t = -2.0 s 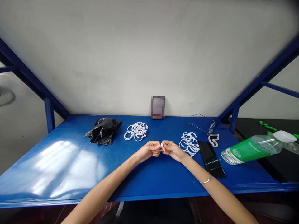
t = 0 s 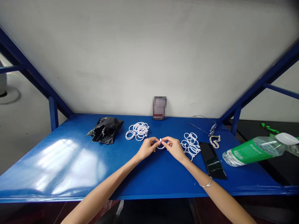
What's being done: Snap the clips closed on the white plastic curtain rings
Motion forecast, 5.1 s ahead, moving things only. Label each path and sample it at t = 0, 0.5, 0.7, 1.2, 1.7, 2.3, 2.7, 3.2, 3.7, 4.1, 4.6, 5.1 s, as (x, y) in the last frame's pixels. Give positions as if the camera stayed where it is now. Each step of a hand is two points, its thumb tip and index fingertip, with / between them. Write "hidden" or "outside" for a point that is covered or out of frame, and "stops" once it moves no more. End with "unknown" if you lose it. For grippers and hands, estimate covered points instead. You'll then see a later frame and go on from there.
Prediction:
white plastic curtain ring: (161, 144) (161, 147) (161, 147) (160, 141) (142, 129) hidden hidden hidden hidden hidden hidden hidden
white plastic curtain ring: hidden hidden hidden hidden hidden (181, 137) (167, 141) (160, 144) (162, 145) (160, 144) (147, 129) (143, 128)
left hand: (163, 142)/(160, 145) (162, 144)/(157, 148) (162, 144)/(155, 148) (160, 140)/(156, 146) (143, 129)/(143, 132) (143, 130)/(142, 131) (156, 136)/(157, 134) (162, 140)/(160, 147) (161, 142)/(157, 147) (160, 141)/(155, 145) (148, 131)/(148, 131) (144, 129)/(143, 128)
right hand: (161, 142)/(161, 142) (161, 144)/(163, 147) (162, 144)/(164, 147) (165, 139)/(162, 142) (195, 133)/(191, 134) (186, 135)/(186, 137) (169, 141)/(168, 142) (162, 140)/(161, 144) (162, 142)/(163, 144) (165, 139)/(167, 143) (172, 135)/(173, 138) (171, 137)/(173, 141)

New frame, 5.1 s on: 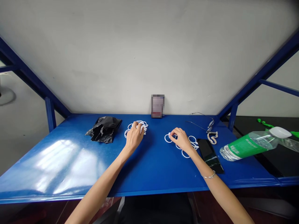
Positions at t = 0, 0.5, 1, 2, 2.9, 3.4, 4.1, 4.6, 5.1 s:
white plastic curtain ring: (168, 138) (159, 143) (160, 143) (161, 145) (141, 126) hidden hidden hidden hidden
white plastic curtain ring: (172, 135) (172, 135) (172, 135) (172, 135) (172, 135) (163, 141) (161, 144) (162, 145) (155, 136)
left hand: (143, 128)/(142, 127) (162, 140)/(160, 144) (161, 140)/(160, 145) (161, 144)/(158, 148) (143, 127)/(143, 130) (154, 134)/(155, 132) (162, 141)/(161, 147) (160, 142)/(157, 147) (158, 136)/(157, 139)
right hand: (170, 135)/(171, 138) (161, 140)/(161, 142) (161, 140)/(164, 146) (166, 142)/(167, 148) (175, 133)/(178, 136) (166, 138)/(167, 138) (161, 143)/(163, 145) (166, 140)/(169, 146) (168, 134)/(165, 135)

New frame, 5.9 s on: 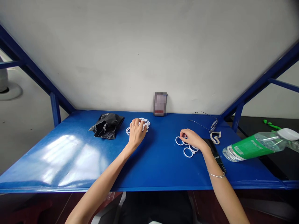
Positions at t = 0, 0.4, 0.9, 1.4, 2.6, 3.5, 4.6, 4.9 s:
white plastic curtain ring: (180, 141) (164, 146) (163, 139) (164, 144) (157, 133) (140, 124) hidden hidden
white plastic curtain ring: hidden hidden hidden hidden hidden (183, 140) (164, 142) (163, 142)
left hand: (145, 125)/(145, 124) (165, 141)/(165, 144) (165, 138)/(163, 143) (165, 140)/(162, 147) (159, 133)/(158, 139) (143, 124)/(143, 124) (167, 142)/(164, 147) (165, 140)/(162, 145)
right hand: (180, 137)/(182, 139) (164, 141)/(165, 143) (164, 139)/(164, 142) (165, 140)/(166, 147) (171, 133)/(167, 131) (183, 136)/(182, 137) (164, 136)/(166, 144) (164, 137)/(164, 143)

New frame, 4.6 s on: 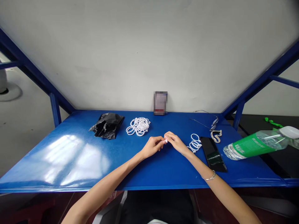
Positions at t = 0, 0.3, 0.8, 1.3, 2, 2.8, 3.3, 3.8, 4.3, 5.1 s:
white plastic curtain ring: (165, 141) (164, 141) (163, 140) (145, 124) hidden hidden hidden hidden hidden hidden
white plastic curtain ring: (195, 137) (195, 137) (195, 137) (192, 134) (190, 132) (164, 140) (165, 142) (164, 143) (154, 128) (140, 122)
left hand: (167, 141)/(165, 146) (166, 139)/(162, 144) (163, 138)/(160, 144) (148, 125)/(147, 127) (144, 124)/(143, 124) (166, 143)/(164, 146) (166, 139)/(162, 144) (164, 140)/(159, 145) (156, 129)/(155, 134) (142, 123)/(141, 125)
right hand: (164, 135)/(166, 143) (165, 136)/(165, 142) (167, 134)/(169, 141) (191, 129)/(188, 127) (193, 130)/(191, 130) (164, 137)/(166, 141) (166, 137)/(167, 143) (169, 138)/(170, 142) (175, 133)/(174, 131) (183, 142)/(181, 138)

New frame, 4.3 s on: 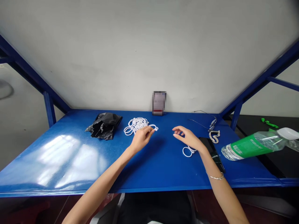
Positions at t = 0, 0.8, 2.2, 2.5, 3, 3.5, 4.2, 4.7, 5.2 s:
white plastic curtain ring: (153, 128) (138, 123) hidden hidden hidden hidden hidden hidden hidden
white plastic curtain ring: hidden (183, 140) (161, 138) (162, 143) (163, 145) (155, 132) (138, 124) hidden hidden
white plastic curtain ring: hidden hidden (184, 138) (184, 138) (184, 138) (184, 138) (184, 137) (168, 138) (161, 142)
left hand: (155, 130)/(154, 135) (140, 124)/(139, 125) (163, 137)/(161, 140) (164, 140)/(161, 145) (164, 143)/(157, 148) (159, 133)/(156, 139) (141, 124)/(139, 126) (156, 131)/(155, 132) (163, 138)/(160, 142)
right hand: (174, 134)/(173, 132) (182, 142)/(180, 139) (164, 138)/(162, 136) (161, 139)/(163, 141) (165, 141)/(170, 147) (167, 134)/(163, 132) (188, 136)/(190, 138) (170, 134)/(171, 136) (162, 140)/(163, 140)

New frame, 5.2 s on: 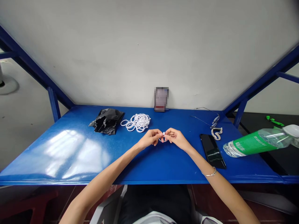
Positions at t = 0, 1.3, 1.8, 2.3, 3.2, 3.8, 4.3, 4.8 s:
white plastic curtain ring: (163, 138) (155, 124) (141, 119) hidden hidden hidden hidden hidden
white plastic curtain ring: (179, 137) (179, 137) (179, 137) (170, 135) (164, 139) (164, 139) (159, 131) (141, 119)
left hand: (165, 133)/(162, 138) (156, 125)/(155, 129) (144, 120)/(143, 120) (148, 121)/(146, 120) (166, 134)/(163, 140) (165, 136)/(160, 141) (161, 130)/(159, 135) (145, 120)/(144, 120)
right hand: (163, 135)/(165, 136) (174, 126)/(170, 126) (180, 135)/(178, 134) (172, 133)/(173, 132) (165, 134)/(165, 139) (168, 135)/(168, 141) (168, 131)/(164, 128) (167, 132)/(164, 131)

